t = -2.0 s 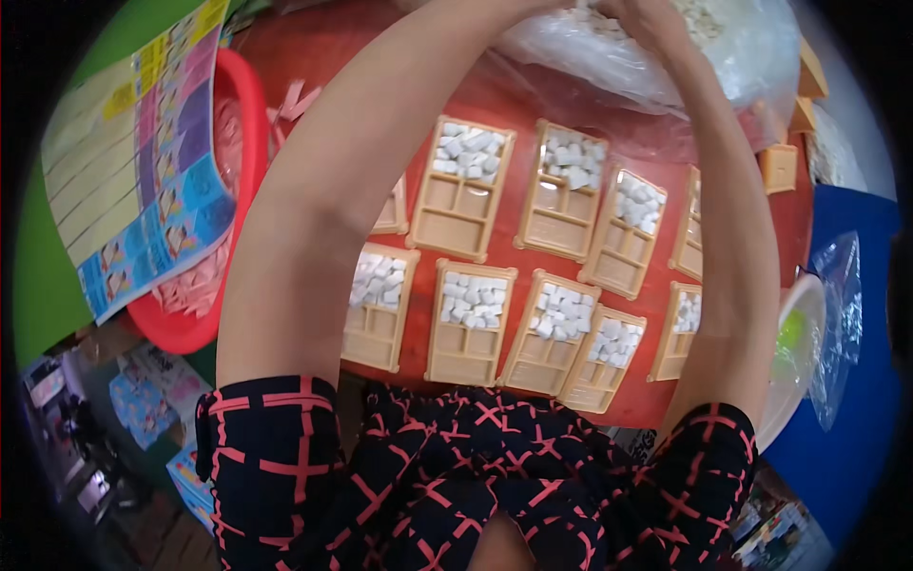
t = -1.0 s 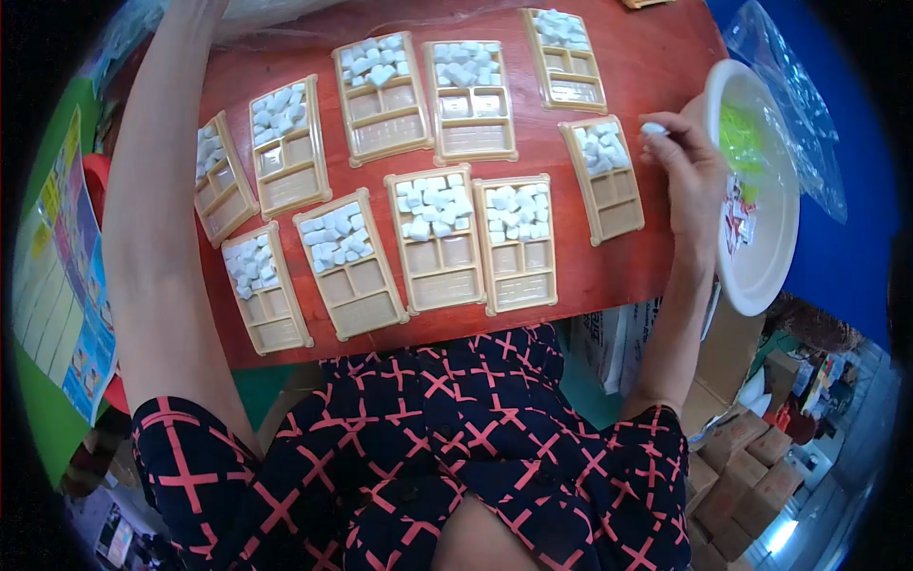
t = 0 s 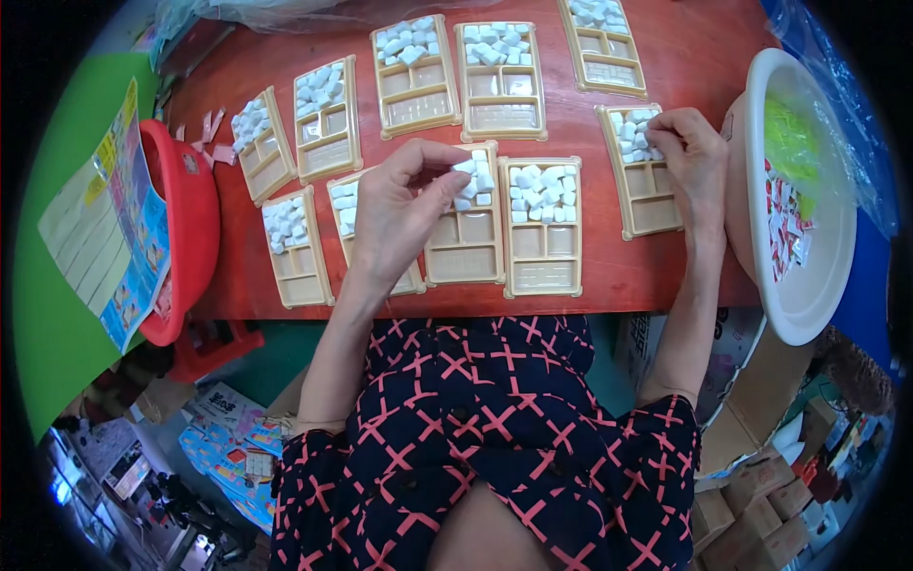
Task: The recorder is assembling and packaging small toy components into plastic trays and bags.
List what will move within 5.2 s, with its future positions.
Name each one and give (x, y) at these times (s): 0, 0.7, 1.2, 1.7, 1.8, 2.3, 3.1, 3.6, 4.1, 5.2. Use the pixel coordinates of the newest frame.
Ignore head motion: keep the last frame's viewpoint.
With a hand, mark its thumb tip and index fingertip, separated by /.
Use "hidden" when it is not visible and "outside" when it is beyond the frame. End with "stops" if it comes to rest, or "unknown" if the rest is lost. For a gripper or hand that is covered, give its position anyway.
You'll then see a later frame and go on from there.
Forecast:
white candy piece: hidden (572, 232) (572, 232) (572, 232) (572, 232) (664, 144) hidden hidden hidden hidden
left hand: (465, 176)/(466, 160) (454, 169)/(451, 155) (467, 193)/(468, 171) (464, 192)/(475, 160) (478, 192)/(492, 164) (517, 210)/(530, 193) (320, 289)/(296, 268) (339, 251)/(281, 203) (336, 247)/(274, 198) (733, 248)/(782, 231)
right hand: (659, 132)/(658, 124) (619, 191)/(621, 182) (671, 149)/(675, 121) (645, 208)/(642, 195) (605, 234)/(599, 226) (669, 154)/(670, 148) (604, 143)/(658, 84) (357, 148)/(326, 67) (336, 158)/(305, 84) (847, 204)/(860, 192)

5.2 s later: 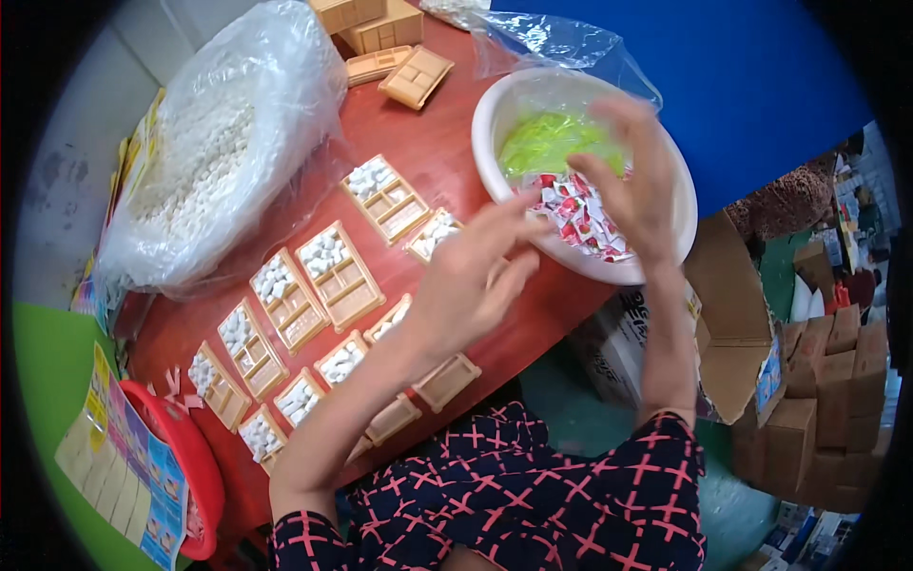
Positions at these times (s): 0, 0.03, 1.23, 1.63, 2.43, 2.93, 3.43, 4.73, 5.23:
clear bag of green forks: (559, 107) (559, 107) (577, 111) (566, 119) (562, 108) stops
bunch of green forks: hidden hidden hidden (582, 153) (568, 144) (402, 333) (351, 320) (332, 336) (319, 344)
small green fork: hidden hidden hidden hidden hidden (438, 283) (383, 218) hidden (395, 230)
small green fork: hidden hidden hidden hidden hidden hidden hidden (344, 287) (353, 303)
left hand: (521, 277)/(543, 232) (542, 251)/(563, 206) (591, 106)/(581, 109) (595, 109)/(592, 118) (568, 155)/(560, 172) (413, 346)/(423, 344) (357, 329)/(364, 336) (332, 352)/(346, 351) (321, 359)/(335, 355)
right hand: (590, 147)/(595, 123) (608, 140)/(610, 115) (594, 121)/(591, 109) (581, 113)/(570, 110) (630, 132)/(609, 120) (458, 269)/(448, 270) (395, 219)/(384, 208) (374, 260)/(374, 256) (403, 269)/(404, 261)

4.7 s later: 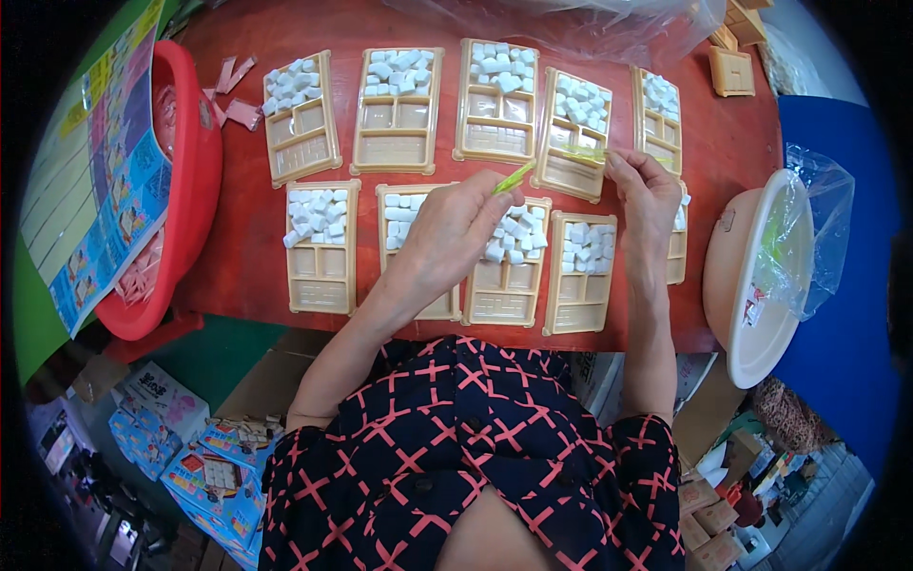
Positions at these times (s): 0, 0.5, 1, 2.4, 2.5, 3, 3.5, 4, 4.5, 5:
bunch of green forks: (514, 178) (497, 176) (469, 168) (411, 204) (401, 204) (336, 197) (307, 215) (296, 245) (268, 289) (328, 259)
small green fork: (582, 154) (582, 175) stops
small green fork: hidden hidden hidden hidden hidden hidden hidden (289, 253) (317, 294) (321, 292)
left hand: (507, 197)/(508, 203) (493, 196)/(498, 200) (466, 189)/(465, 186) (403, 222)/(403, 213) (390, 221)/(389, 213) (335, 214)/(343, 218) (307, 226)/(324, 223) (291, 258)/(299, 250) (276, 293)/(292, 293) (345, 261)/(361, 258)
right hand: (610, 156)/(607, 149) (624, 189)/(628, 183) (527, 138)/(524, 126) (441, 180)/(431, 176) (433, 178)/(424, 176) (450, 132)/(450, 129) (339, 128)/(346, 117) (330, 222)/(334, 217) (365, 273)/(364, 270) (473, 288)/(467, 284)

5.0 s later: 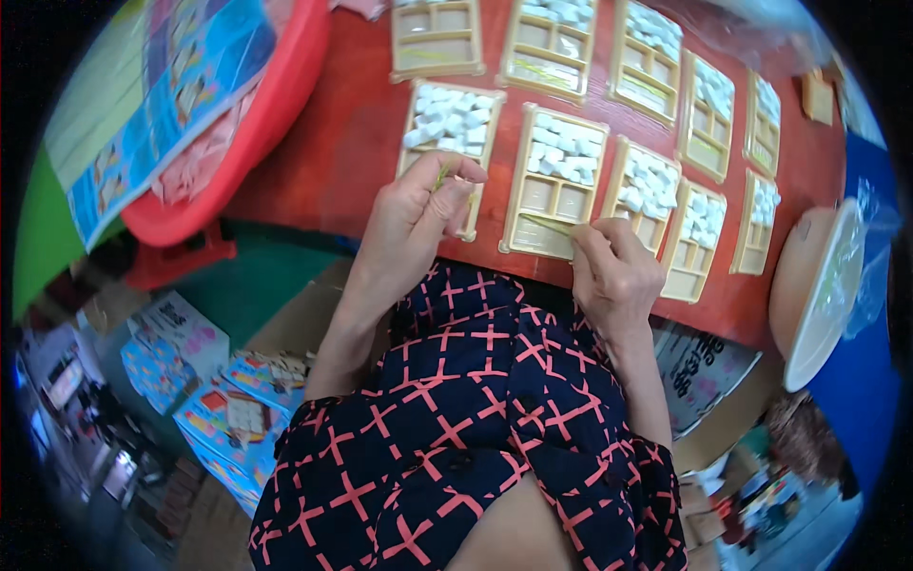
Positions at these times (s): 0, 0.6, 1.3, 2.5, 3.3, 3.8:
bunch of green forks: (439, 177) (590, 243) (603, 241) (693, 270) (723, 236) (839, 248)
small green fork: hidden hidden (693, 296) hidden hidden (724, 324)
small green fork: hidden hidden hidden hidden (741, 259) (757, 268)
left hand: (463, 182)/(477, 183) (597, 261)/(588, 255) (620, 251)/(606, 257) (695, 286)/(689, 288) (730, 250)/(725, 263) (836, 270)/(822, 282)
right hand: (585, 240)/(583, 233) (604, 273)/(604, 271) (645, 274)/(656, 266) (730, 287)/(732, 290) (756, 269)/(760, 264) (832, 331)/(846, 333)

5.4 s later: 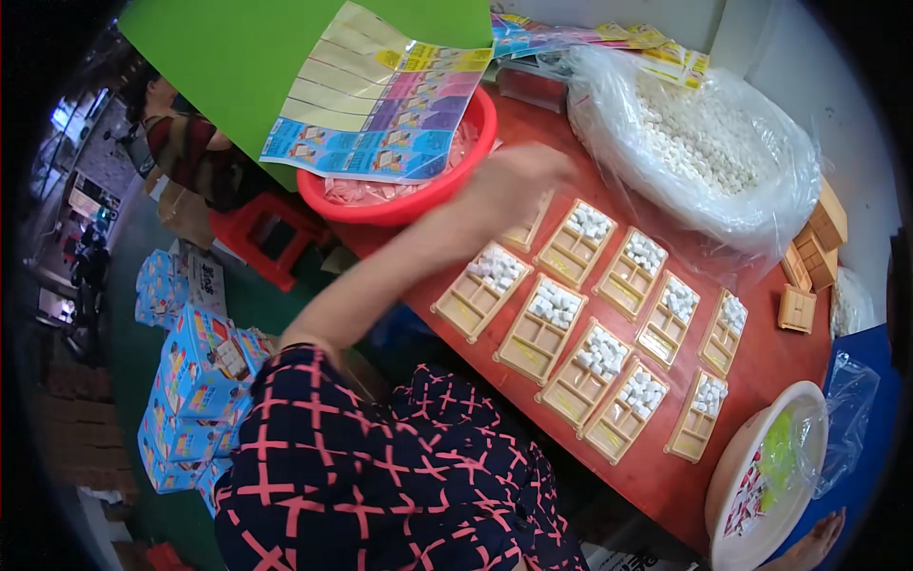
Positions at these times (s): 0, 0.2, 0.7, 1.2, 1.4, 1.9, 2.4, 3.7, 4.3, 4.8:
colorful printed sheet: (374, 103) (374, 103) (372, 109) (459, 59) (456, 73) (455, 51) stops
bunch of pink packets: hidden hidden hidden hidden hidden (350, 116) (429, 219) (501, 261) (532, 289) (562, 338)
small pink packet: hidden hidden hidden hidden hidden hidden (467, 219) (507, 227) stops
small pink packet: hidden hidden hidden hidden hidden hidden hidden (547, 299) (560, 263) (560, 263)
left hand: (555, 187)/(563, 179) (343, 137)/(318, 115) (324, 145)/(294, 126) (399, 146)/(398, 116) (410, 171)/(417, 141) (366, 117)/(364, 112) (456, 219)/(453, 210) (522, 264)/(527, 251) (541, 294)/(550, 264) (579, 341)/(586, 332)

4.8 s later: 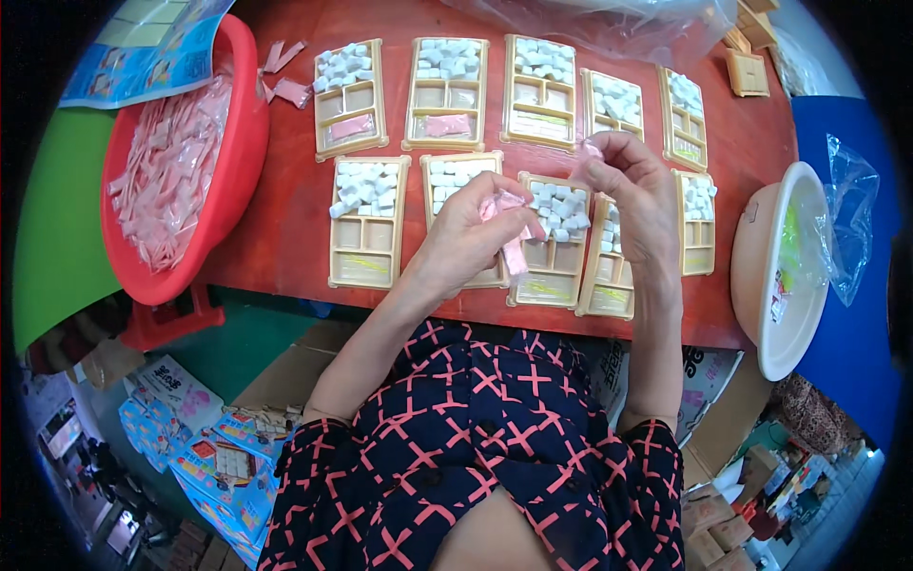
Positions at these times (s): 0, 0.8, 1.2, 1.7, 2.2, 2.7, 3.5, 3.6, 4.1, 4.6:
bunch of pink packets: (504, 217) (490, 157) (550, 181) (612, 210) (617, 192) (624, 199) (616, 255) (617, 260) (568, 305) (550, 266)
small pink packet: (586, 160) (548, 121) stops
small pink packet: hidden hidden (636, 171) (616, 161) stops
small pink packet: hidden hidden hidden hidden hidden hidden hidden hidden (599, 323) (637, 300)
left hand: (528, 212)/(529, 191) (505, 140)/(511, 129) (568, 181)/(574, 161) (622, 215)/(627, 194) (635, 203)/(637, 187) (634, 214)/(637, 184) (641, 250)/(642, 238) (638, 260)/(640, 245) (578, 313)/(588, 299) (549, 235)/(578, 225)
right hand: (589, 161)/(588, 148) (593, 122)/(594, 118) (635, 174)/(638, 173) (633, 230)/(633, 216) (716, 157)/(717, 148) (702, 162)/(705, 153) (685, 280)/(694, 262) (649, 281)/(656, 262) (617, 314)/(618, 308) (571, 284)/(571, 267)

